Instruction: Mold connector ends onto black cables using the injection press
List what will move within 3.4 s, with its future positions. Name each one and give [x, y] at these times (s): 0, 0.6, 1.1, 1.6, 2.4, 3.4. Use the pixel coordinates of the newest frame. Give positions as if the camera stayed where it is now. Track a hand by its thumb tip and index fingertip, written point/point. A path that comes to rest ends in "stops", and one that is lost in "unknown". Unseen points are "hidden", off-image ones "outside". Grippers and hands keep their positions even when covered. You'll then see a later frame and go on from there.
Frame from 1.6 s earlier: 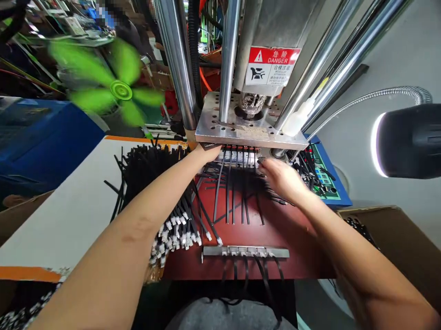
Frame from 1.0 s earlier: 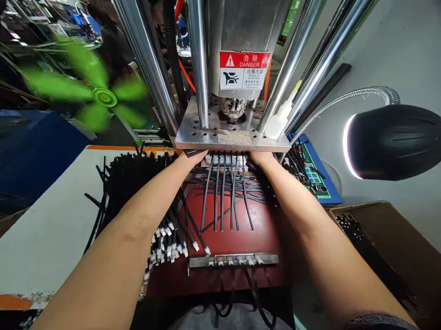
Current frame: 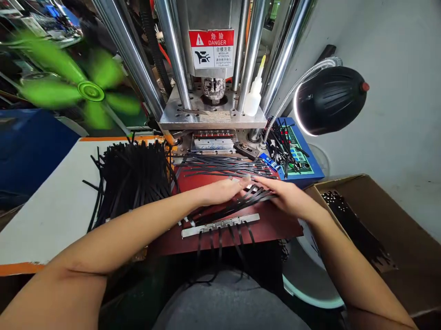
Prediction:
slotted metal fixture bar: [220, 225] [220, 225] [216, 147] [213, 145] [216, 146] hidden
set of black cables: [231, 205] [226, 167] hidden hidden hidden hidden
set of black cables: [224, 246] [224, 251] [216, 179] [216, 179] [218, 181] [219, 176]
left hand: [253, 182]/[248, 204] [190, 236]/[188, 230] [192, 143]/[198, 135] unknown
right hand: [268, 194]/[251, 182] [253, 218]/[244, 212] [239, 134]/[235, 131] [221, 139]/[223, 135] [217, 146]/[217, 133] [270, 237]/[267, 240]

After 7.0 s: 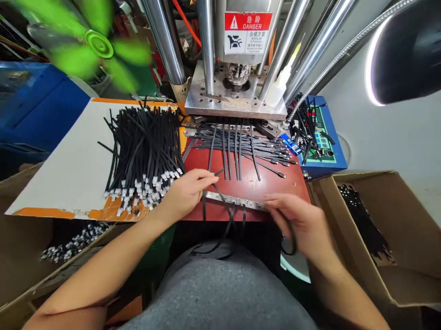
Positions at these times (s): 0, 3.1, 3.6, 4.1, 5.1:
left hand: [209, 184]/[222, 182] [235, 215]/[237, 212] unknown

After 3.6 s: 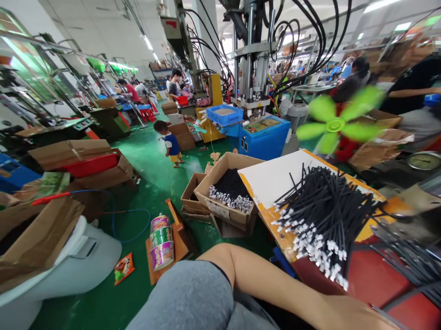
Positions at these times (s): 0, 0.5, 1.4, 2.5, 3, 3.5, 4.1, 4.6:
set of black cables: outside outside [435, 308] [424, 302] outside outside outside outside
bundle of black molded cables: [410, 257] [410, 257] [410, 257] [410, 257] [410, 257] [410, 257] [410, 257] outside

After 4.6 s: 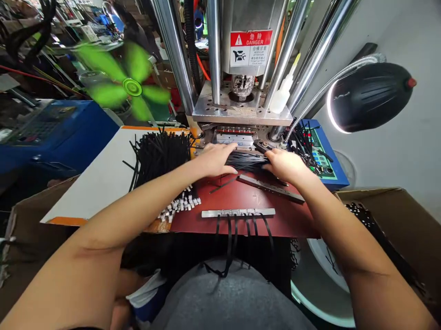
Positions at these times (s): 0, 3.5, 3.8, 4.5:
slotted metal fixture bar: [271, 188] [267, 191] [255, 189] [251, 214]
bundle of black molded cables: [245, 160] [239, 168] stops
small bunch of black cables: hidden [95, 212] [85, 201] hidden
left hand: [233, 172]/[236, 155] [104, 207]/[82, 203] [80, 177]/[81, 184] [206, 225]/[221, 210]
right hand: [268, 167]/[266, 160] [274, 204]/[273, 190] [272, 198]/[269, 195] [226, 215]/[215, 204]

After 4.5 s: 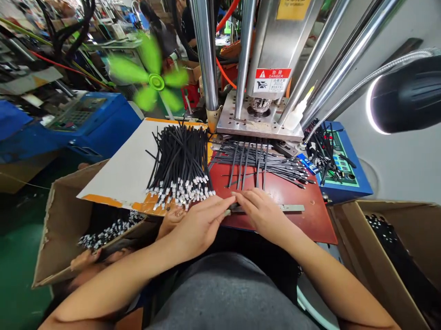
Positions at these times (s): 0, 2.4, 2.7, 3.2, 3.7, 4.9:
set of black cables: hidden [284, 224] [260, 227] [266, 236] [266, 236] [275, 239]
right hand: [243, 206]/[232, 195] [276, 208]/[268, 206] [278, 210]/[266, 205] [275, 214]/[264, 207] [283, 214]/[271, 207] [302, 213]/[298, 202]

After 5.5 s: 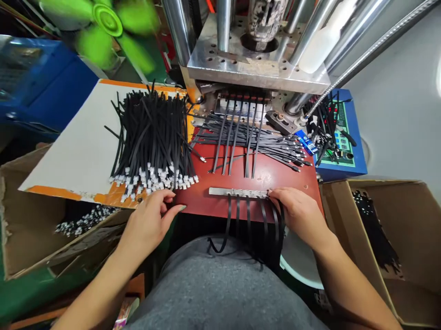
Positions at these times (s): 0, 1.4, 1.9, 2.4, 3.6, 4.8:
slotted metal fixture bar: [241, 108] [235, 101] [242, 105] [242, 105] [283, 172] [283, 172]
set of black cables: [237, 145] [229, 146] [229, 148] [227, 153] [256, 133] hidden
set of black cables: [251, 225] [247, 212] stops
bundle of black molded cables: [249, 140] [249, 140] [249, 140] [249, 140] [256, 133] [425, 178]
right hand: [274, 198]/[268, 198] [254, 99]/[246, 101] [283, 86]/[272, 89] [283, 100]/[276, 99] [268, 139]/[263, 123] outside/[440, 199]

